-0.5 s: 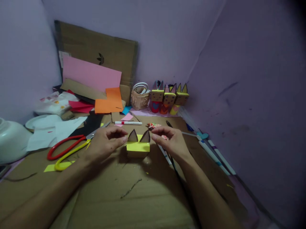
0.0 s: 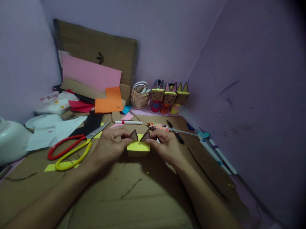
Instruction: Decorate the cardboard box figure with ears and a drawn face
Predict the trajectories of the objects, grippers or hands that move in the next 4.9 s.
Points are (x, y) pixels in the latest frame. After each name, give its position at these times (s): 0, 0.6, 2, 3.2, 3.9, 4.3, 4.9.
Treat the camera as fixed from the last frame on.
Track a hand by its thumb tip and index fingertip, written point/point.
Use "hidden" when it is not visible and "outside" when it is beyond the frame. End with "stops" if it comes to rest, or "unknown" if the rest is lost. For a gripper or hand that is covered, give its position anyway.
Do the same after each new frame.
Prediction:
floral-patterned hot glue gun: (160, 128) (160, 128) (166, 152) (151, 140) (154, 139) (169, 125) (166, 128)
right hand: (146, 140)/(147, 141) (161, 126)/(161, 133) (160, 168)/(163, 166) (151, 153)/(155, 154) (155, 153)/(160, 158) (167, 132)/(169, 135) (147, 149)/(149, 124)

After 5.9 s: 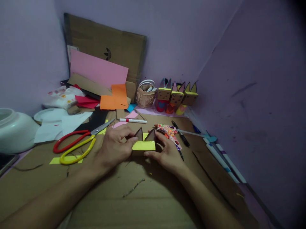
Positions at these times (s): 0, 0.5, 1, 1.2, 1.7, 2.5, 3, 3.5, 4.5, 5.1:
left hand: (136, 136)/(136, 142) (136, 139)/(137, 140) (137, 136)/(138, 137) (137, 137)/(137, 141) (137, 135)/(137, 142) (134, 133)/(136, 132) (129, 149)/(139, 133) (134, 145)/(139, 133) (133, 139)/(138, 140) (133, 139)/(137, 140)
right hand: (143, 154)/(145, 133) (144, 154)/(147, 132) (140, 157)/(144, 125) (140, 154)/(144, 125) (140, 154)/(144, 125) (152, 140)/(152, 125) (148, 141)/(144, 127) (143, 139)/(140, 127) (144, 140)/(144, 131) (144, 139)/(147, 134)

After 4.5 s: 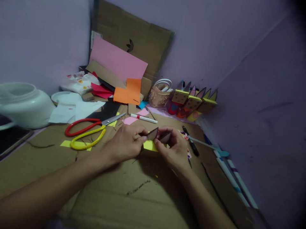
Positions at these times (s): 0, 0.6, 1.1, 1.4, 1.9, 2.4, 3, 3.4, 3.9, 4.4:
cardboard box figure with yellow top: (150, 146) (150, 147) (153, 148) (154, 147) (147, 129) (143, 125) (145, 125) (145, 126) stops
triangular cardboard ear: (153, 134) (153, 134) (152, 134) (151, 133) (139, 117) (136, 115) (152, 121) stops
floral-patterned hot glue gun: (185, 138) (185, 138) (185, 138) (185, 138) (180, 135) (198, 122) (174, 136) (171, 136) (168, 140) (175, 135)
left hand: (145, 137)/(150, 139) (145, 136)/(149, 138) (147, 138)/(150, 133) (145, 155)/(151, 128) (146, 135)/(141, 121) (142, 132)/(135, 116) (145, 135)/(139, 120) (144, 135)/(142, 122) (141, 136)/(141, 122) (145, 135)/(142, 122)
right hand: (156, 140)/(158, 131) (156, 140)/(160, 134) (160, 143)/(166, 124) (156, 159)/(162, 128) (180, 141)/(185, 148) (185, 139)/(188, 135) (170, 149)/(166, 136) (169, 150)/(165, 139) (168, 155)/(163, 144) (170, 149)/(168, 138)

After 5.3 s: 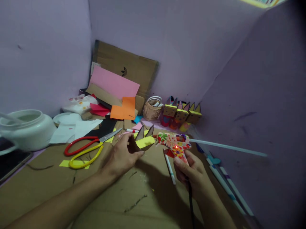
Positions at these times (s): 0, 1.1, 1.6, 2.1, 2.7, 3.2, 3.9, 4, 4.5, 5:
cardboard box figure with yellow top: (144, 143) (145, 145) (149, 154) (148, 153) (139, 143) (142, 143) (146, 152) (146, 152) (148, 156) (148, 155)
triangular cardboard ear: (141, 134) (141, 134) (145, 142) (144, 141) (142, 137) (146, 140) (143, 141) (143, 142) (146, 147) (145, 146)
floral-patterned hot glue gun: (175, 142) (174, 143) (173, 144) (176, 141) (166, 152) (163, 154) (167, 144) stops
pink paper strip: (132, 130) (132, 130) (132, 130) (132, 130) (132, 130) (132, 130) (132, 130) (132, 130) (124, 127) (131, 123)
left hand: (142, 150)/(136, 136) (142, 151)/(137, 135) (143, 159)/(144, 142) (143, 158)/(142, 141) (140, 151)/(136, 136) (142, 152)/(139, 138) (141, 158)/(140, 142) (141, 158)/(139, 142) (139, 165)/(140, 146) (138, 163)/(140, 146)
right hand: (173, 156)/(171, 157) (172, 157)/(172, 156) (171, 149)/(170, 151) (173, 150)/(175, 147) (166, 165)/(163, 160) (163, 171)/(160, 159) (164, 147)/(170, 156) (166, 149)/(172, 159) (144, 125)/(139, 125) (145, 120)/(143, 122)

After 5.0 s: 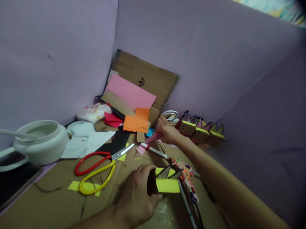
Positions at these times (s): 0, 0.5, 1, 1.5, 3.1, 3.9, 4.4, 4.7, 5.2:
cardboard box figure with yellow top: (167, 185) (165, 185) (177, 193) (177, 193) (170, 192) (172, 185) (174, 192) (179, 191) (179, 190)
triangular cardboard ear: (164, 173) (160, 170) (171, 176) (171, 176) (164, 170) (167, 168) (169, 174) (176, 173) (176, 171)
pink paper strip: (149, 142) (214, 162) outside (174, 223) hidden (147, 175) (139, 148) (136, 146) (133, 142)
left hand: (157, 196)/(157, 171) (158, 205)/(155, 162) outside outside/(168, 223) unknown
right hand: (160, 136)/(157, 137) (223, 172)/(222, 171) outside (178, 221)/outside (173, 194)/(176, 171) (167, 190)/(170, 170) (166, 199)/(172, 174) (169, 195)/(177, 172) (169, 195)/(176, 171)

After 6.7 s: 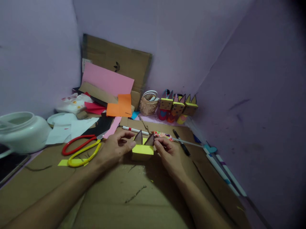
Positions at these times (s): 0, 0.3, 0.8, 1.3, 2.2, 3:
cardboard box figure with yellow top: (142, 151) (142, 152) (145, 153) (140, 165) stops
triangular cardboard ear: (139, 139) (139, 140) (140, 138) (131, 149) stops
left hand: (136, 144)/(136, 137) (138, 160)/(140, 139) (142, 160)/(145, 140) (137, 155)/(136, 154) (135, 156)/(134, 158) (135, 156)/(133, 159)
right hand: (155, 141)/(152, 143) (150, 148)/(150, 141) (141, 163)/(144, 141) (138, 174)/(137, 149) (136, 174)/(138, 154) (136, 175)/(139, 155)

